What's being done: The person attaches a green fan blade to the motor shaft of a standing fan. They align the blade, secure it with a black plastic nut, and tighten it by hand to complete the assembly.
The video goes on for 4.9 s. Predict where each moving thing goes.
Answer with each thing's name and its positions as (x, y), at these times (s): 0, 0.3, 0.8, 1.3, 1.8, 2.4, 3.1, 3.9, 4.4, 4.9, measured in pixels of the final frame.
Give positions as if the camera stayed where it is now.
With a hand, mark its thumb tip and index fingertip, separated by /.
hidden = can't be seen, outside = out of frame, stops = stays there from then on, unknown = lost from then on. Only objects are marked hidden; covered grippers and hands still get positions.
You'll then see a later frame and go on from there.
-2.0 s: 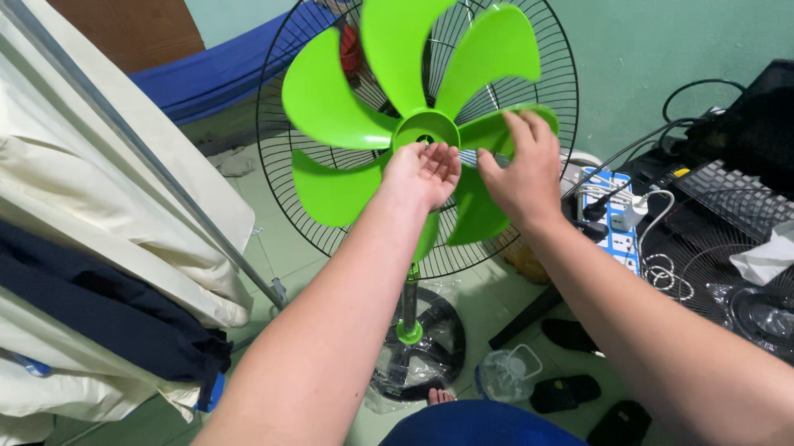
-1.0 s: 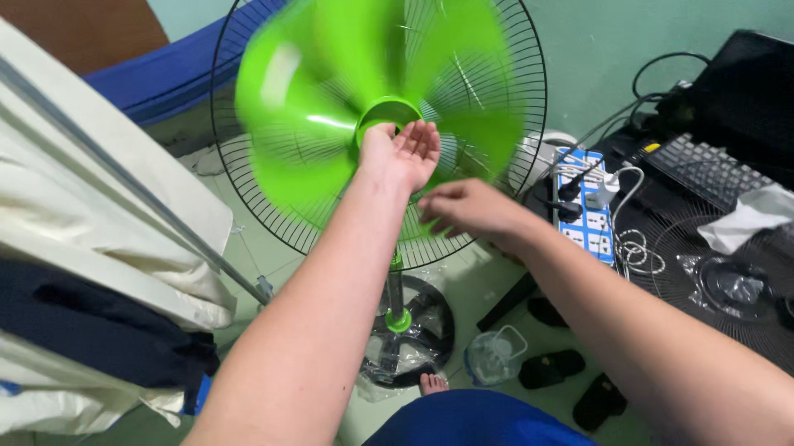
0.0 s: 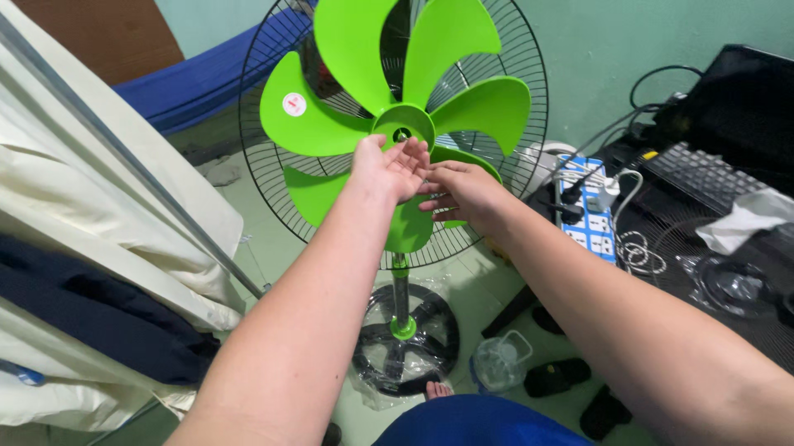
green fan blade: (403, 134) (384, 134) stops
black plastic nut: (788, 302) (788, 302) (788, 302) (788, 302) (530, 209) (486, 187) (400, 155) (394, 142) (384, 145) (386, 145)
left hand: (381, 137)/(408, 139) (396, 143)/(414, 149) (441, 179)/(448, 183) (498, 196)/(506, 205) (496, 215)/(502, 223) (467, 174)/(481, 182) (383, 128)/(385, 136) (381, 150)/(370, 142) (382, 151)/(361, 143) (386, 155)/(366, 139)
right hand: (430, 171)/(424, 176) (474, 175)/(467, 163) (524, 207)/(519, 188) (538, 221)/(525, 215) (513, 222)/(539, 189) (473, 183)/(477, 166) (413, 142)/(410, 130) (400, 144)/(402, 126) (392, 156)/(410, 134) (394, 160)/(405, 132)

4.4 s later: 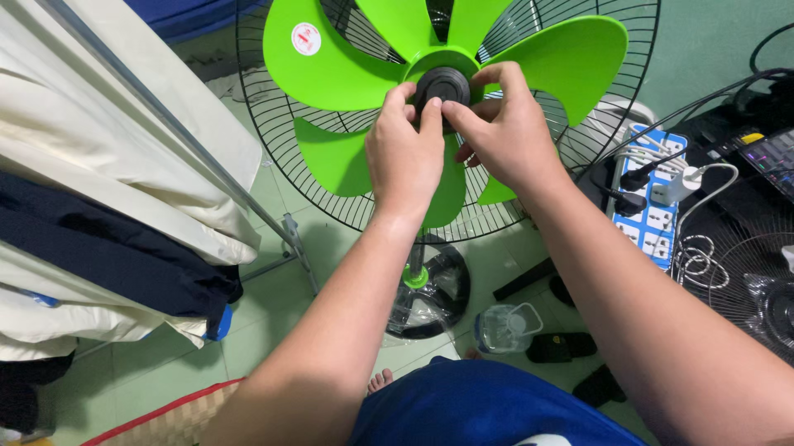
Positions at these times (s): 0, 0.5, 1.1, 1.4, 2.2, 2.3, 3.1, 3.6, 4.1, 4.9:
black plastic nut: (443, 94) (446, 95) (444, 106) (453, 111) (448, 116) (447, 113) (452, 112) (449, 112) (448, 120) (434, 97)
left hand: (437, 99)/(412, 85) (441, 105)/(418, 81) (432, 125)/(422, 99) (434, 128)/(431, 105) (435, 94)/(432, 89) (414, 76)/(428, 99) (420, 77)/(431, 92) (404, 92)/(421, 82) (410, 104)/(422, 93) (415, 111)/(420, 100)
right hand: (447, 107)/(474, 81) (450, 112)/(467, 78) (447, 131)/(459, 97) (446, 138)/(456, 99) (437, 152)/(448, 83) (436, 148)/(445, 84) (442, 149)/(450, 81) (433, 156)/(453, 79) (432, 164)/(448, 85) (441, 109)/(433, 100)

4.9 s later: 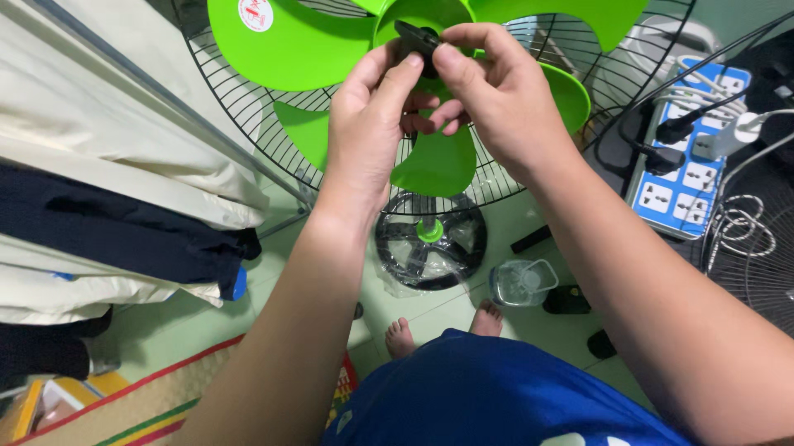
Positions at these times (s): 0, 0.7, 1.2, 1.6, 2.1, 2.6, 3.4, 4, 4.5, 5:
green fan blade: (424, 27) (424, 27) (424, 27) (424, 27) (424, 27) (424, 27) (408, 49) (384, 76) (392, 66) (375, 70)
black plastic nut: (421, 45) (403, 47) (395, 56) (389, 59) (395, 57) (389, 55) (411, 55) (404, 61) stops
left hand: (411, 60)/(421, 43) (399, 60)/(371, 52) (412, 65)/(369, 47) (394, 71)/(361, 43) (411, 61)/(362, 46) (416, 52)/(358, 41) (433, 65)/(386, 46) (427, 79)/(383, 51) stops
right hand: (445, 55)/(438, 42) (424, 55)/(407, 74) (420, 67)/(408, 60) (413, 77)/(413, 67) (423, 61)/(411, 58) (444, 57)/(448, 26) (480, 172)/(488, 167) (467, 90)/(467, 80) (482, 59)/outside (433, 81)/(431, 31)

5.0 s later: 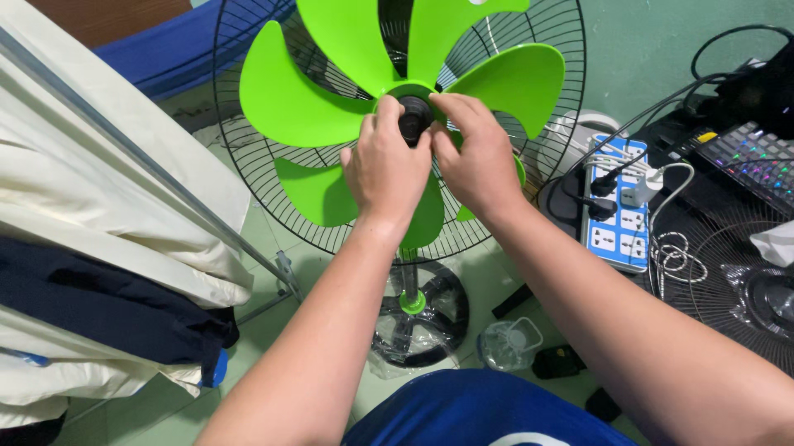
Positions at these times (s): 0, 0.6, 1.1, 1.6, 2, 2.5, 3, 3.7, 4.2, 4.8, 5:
left hand: (427, 129)/(399, 110) (403, 134)/(385, 96) (356, 151)/(322, 110) (357, 144)/(332, 132) (401, 189)/(370, 171) (406, 178)/(372, 158) (384, 149)/(351, 130) (404, 168)/(391, 164) (385, 152)/(332, 115) (419, 197)/(387, 175) (404, 170)/(377, 149)
right hand: (437, 131)/(435, 97) (421, 150)/(433, 102) (408, 141)/(448, 119) (407, 131)/(453, 130) (405, 116)/(446, 139) (414, 98)/(441, 156) (407, 104)/(446, 158) (412, 107)/(450, 127) (418, 106)/(443, 162) (401, 127)/(447, 138) (411, 112)/(443, 154)

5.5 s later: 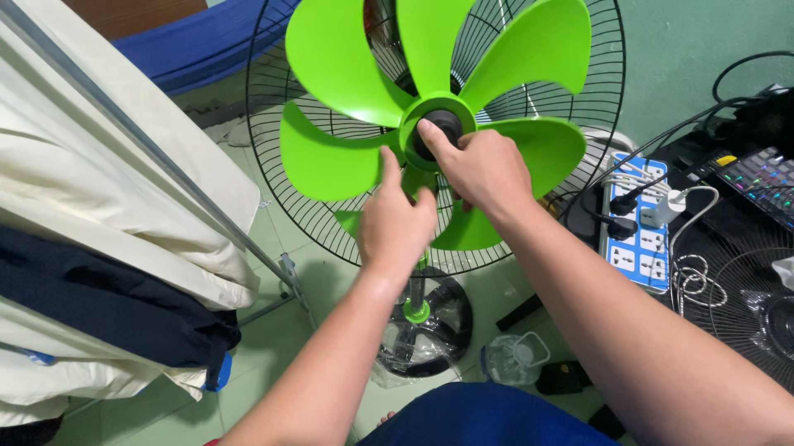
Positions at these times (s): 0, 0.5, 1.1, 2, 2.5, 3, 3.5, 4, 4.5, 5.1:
left hand: (425, 191)/(380, 150) (419, 185)/(358, 147) (421, 199)/(401, 196) (420, 161)/(399, 156) (426, 153)/(393, 145) (442, 206)/(413, 187) (382, 143)/(344, 120) (404, 163)/(364, 123) (416, 185)/(403, 180) (418, 195)/(407, 196)
right hand: (421, 127)/(448, 175) (423, 129)/(454, 157) (429, 121)/(452, 169) (442, 103)/(453, 172) (422, 139)/(459, 120) (431, 126)/(461, 122) (423, 128)/(457, 149) (422, 120)/(460, 114) (437, 114)/(446, 157) (427, 121)/(446, 170)

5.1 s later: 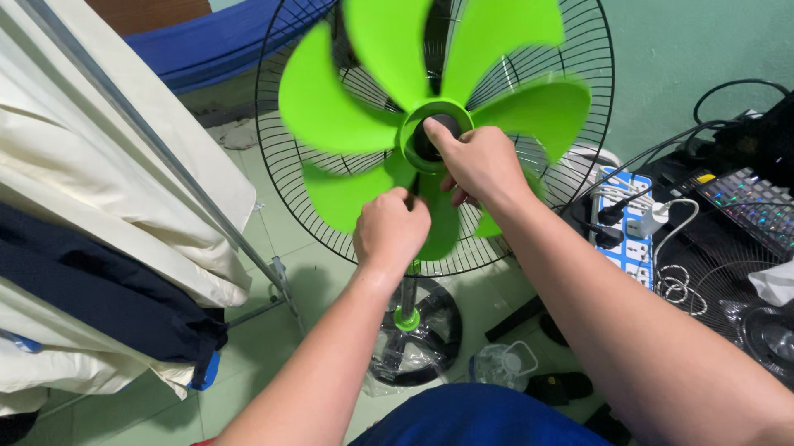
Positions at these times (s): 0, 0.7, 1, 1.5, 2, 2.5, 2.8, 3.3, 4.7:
left hand: (420, 195)/(409, 196) (413, 137)/(400, 122) (437, 138)/(424, 125) (458, 124)/(425, 117) (444, 116)/(420, 114) (442, 120)/(409, 139) (419, 132)/(438, 177) (418, 130)/(422, 164) (417, 134)/(389, 142)
right hand: (432, 123)/(448, 171) (422, 148)/(444, 114) (427, 150)/(459, 117) (482, 147)/(490, 132) (458, 141)/(466, 144) (458, 129)/(465, 161) (459, 129)/(465, 165) (432, 151)/(443, 117) (429, 151)/(456, 124)

